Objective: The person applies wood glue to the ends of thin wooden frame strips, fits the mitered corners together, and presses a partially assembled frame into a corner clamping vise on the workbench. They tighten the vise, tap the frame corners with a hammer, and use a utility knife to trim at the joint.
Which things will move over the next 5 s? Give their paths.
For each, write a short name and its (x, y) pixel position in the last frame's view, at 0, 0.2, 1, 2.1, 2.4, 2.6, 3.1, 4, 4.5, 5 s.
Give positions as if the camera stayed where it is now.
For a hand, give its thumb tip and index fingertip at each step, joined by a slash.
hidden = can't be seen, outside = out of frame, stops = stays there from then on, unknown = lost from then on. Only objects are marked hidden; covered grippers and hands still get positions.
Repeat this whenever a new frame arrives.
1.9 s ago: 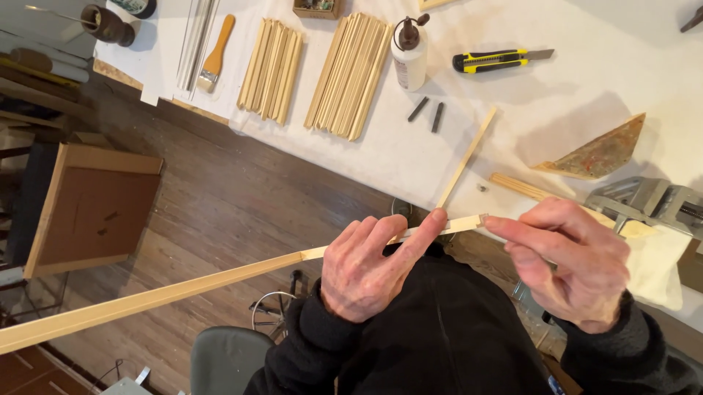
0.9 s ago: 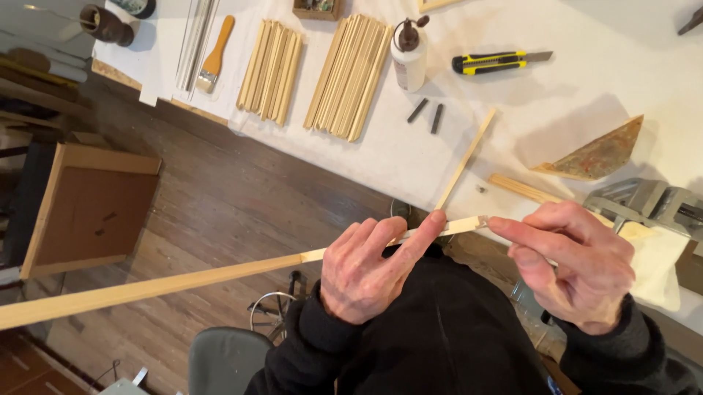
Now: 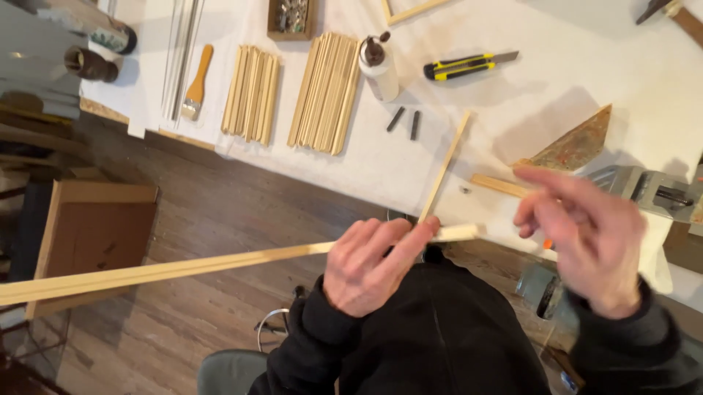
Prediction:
L-shaped wooden frame half: (264, 257) (381, 195) outside (480, 103) stops
L-shaped wooden frame half: (447, 162) (447, 162) (447, 162) (299, 221) (247, 270) (253, 301) (268, 306) (265, 294) stops
white glue bottle with brown nozzle: (379, 71) (379, 71) (379, 71) (379, 71) (393, 101) (406, 92) (433, 96) (533, 112) stops
left hand: (414, 241)/(430, 216) (496, 251)/(516, 239) (507, 195)/(503, 161) (362, 213)/(373, 191) (296, 253)/(297, 233) (310, 258)/(301, 246) (331, 259)/(319, 240) (364, 258)/(355, 229) (369, 253)/(360, 222) (370, 251)/(361, 219)
right hand: (553, 205)/(527, 182) (507, 189)/(487, 147) outside (493, 95)/(471, 116) (415, 96)/(369, 98) (431, 85)/(403, 79) unknown

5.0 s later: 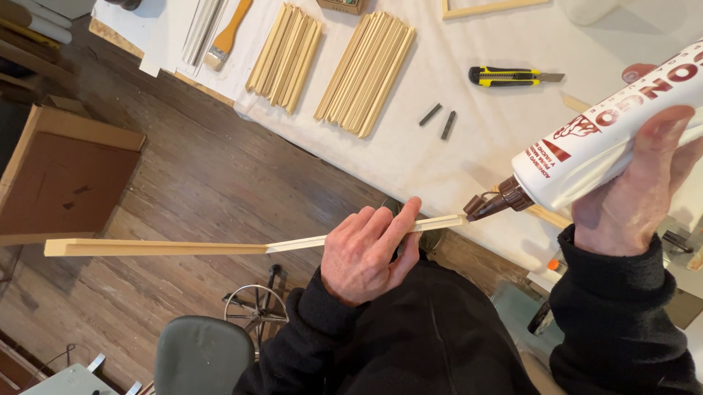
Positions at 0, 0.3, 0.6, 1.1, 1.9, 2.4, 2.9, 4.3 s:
L-shaped wooden frame half: (267, 249) (267, 250) (268, 248) (274, 249) (390, 235) (390, 233) (389, 232) (256, 255)
white glue bottle with brown nozzle: (604, 134) (603, 135) (601, 135) (614, 132) (510, 121) (510, 113) (511, 114) (479, 40)
left hand: (413, 231)/(418, 196) (413, 231)/(419, 195) (414, 230)/(418, 196) (422, 231)/(425, 199) (502, 252)/(486, 255) (504, 252)/(486, 255) (503, 254)/(486, 256) (362, 222)/(357, 197)
right hand: (655, 137)/(667, 90) (655, 140)/(661, 91) (655, 139)/(649, 99) (689, 133)/(661, 98) (575, 122)/(568, 64) (570, 116)/(570, 65) (572, 114)/(567, 71) (444, 69)/(434, 56)

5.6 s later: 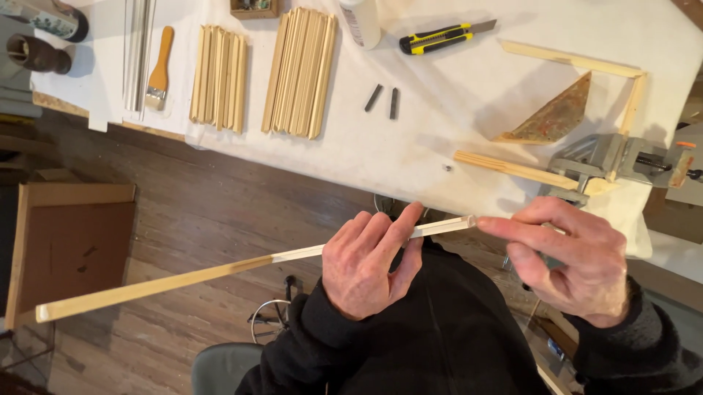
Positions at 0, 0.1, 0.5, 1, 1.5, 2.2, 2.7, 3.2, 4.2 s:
L-shaped wooden frame half: (271, 259) (273, 261) (274, 263) (272, 267) (272, 268) (270, 269) (269, 270) (272, 268) (354, 271)
left hand: (414, 238)/(414, 198) (417, 240)/(417, 200) (421, 241)/(420, 200) (421, 243)/(423, 203) (422, 243)/(422, 204) (419, 243)/(420, 204) (419, 242)/(421, 204) (418, 243)/(420, 202) (218, 244)/(281, 266)
right hand: (508, 237)/(486, 219) (506, 239)/(487, 220) (514, 238)/(493, 221) (511, 236)/(489, 216) (506, 237)/(487, 215) (515, 234)/(498, 216) (516, 240)/(492, 219) (518, 241)/(499, 219) (462, 186)/(469, 124)

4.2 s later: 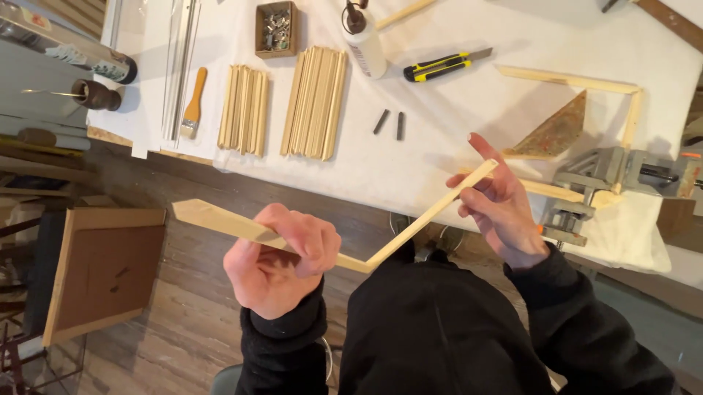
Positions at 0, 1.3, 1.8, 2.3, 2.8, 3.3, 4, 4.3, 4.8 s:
L-shaped wooden frame half: (362, 267) (306, 260) stops
left hand: (246, 229)/(296, 250) (419, 253)/(450, 221) stops
right hand: (466, 194)/(473, 140) (538, 235)/(527, 215) (528, 232)/(516, 213) (529, 231)/(518, 212) (541, 232)/(525, 216) (537, 233)/(523, 213) (533, 235)/(521, 216) (536, 236)/(522, 213) (542, 229)/(523, 205)

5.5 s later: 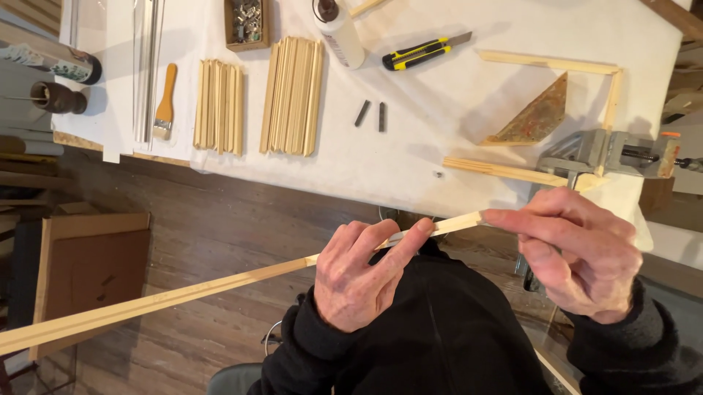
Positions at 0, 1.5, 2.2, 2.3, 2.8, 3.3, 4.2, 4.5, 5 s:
L-shaped wooden frame half: (277, 270) (293, 274) (322, 244) (319, 240) (312, 250) (322, 269) outside (569, 161) (489, 158)
left hand: (401, 252)/(427, 219) (368, 242)/(386, 215) (361, 244)/(384, 221) (361, 245)/(385, 222) (358, 249)/(383, 229) (369, 253)/(398, 238) (602, 121)/(630, 53) (498, 60)/(502, 43) (461, 96)/(464, 90)
right hand: (528, 230)/(507, 207) (474, 234)/(451, 232) (495, 234)/(485, 225) (498, 233)/(484, 222) (465, 252)/(459, 250) (469, 271)/(468, 269) (670, 322)/(653, 338) outside/(691, 330) (687, 291)/(663, 291)

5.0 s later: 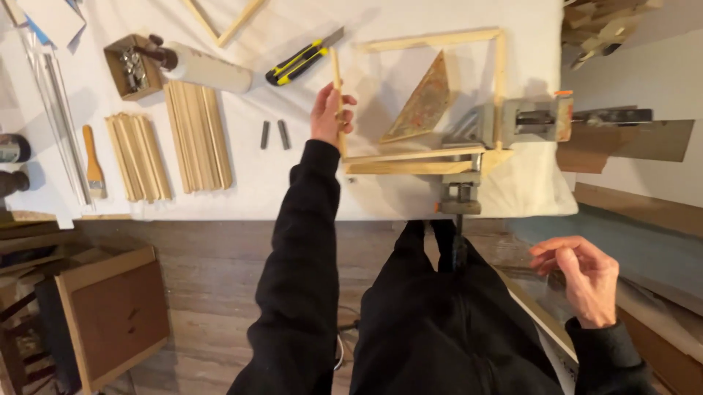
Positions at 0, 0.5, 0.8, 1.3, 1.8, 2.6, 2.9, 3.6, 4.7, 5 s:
mottled triangular plate: (423, 104) (423, 104) (423, 104) (423, 104) (423, 104) (423, 104) (423, 104) (423, 104) (466, 131) (465, 133)
left hand: (334, 93)/(339, 85) (354, 95)/(356, 87) (365, 108)/(348, 94) (378, 172)/(410, 121) (354, 188)/(391, 128) (321, 213)/(400, 135) (330, 200)/(433, 122) (478, 261)/(494, 224) (460, 118)/(465, 92) (463, 123)/(471, 97)
right hand: (561, 247)/(543, 250) (544, 253)/(523, 251) (582, 235)/(512, 227) (431, 301)/(421, 216) (387, 318)/(404, 210) (376, 339)/(407, 234) (418, 347)/(430, 261) (594, 206)/(578, 206) (503, 74)/(513, 56) (502, 77)/(512, 52)

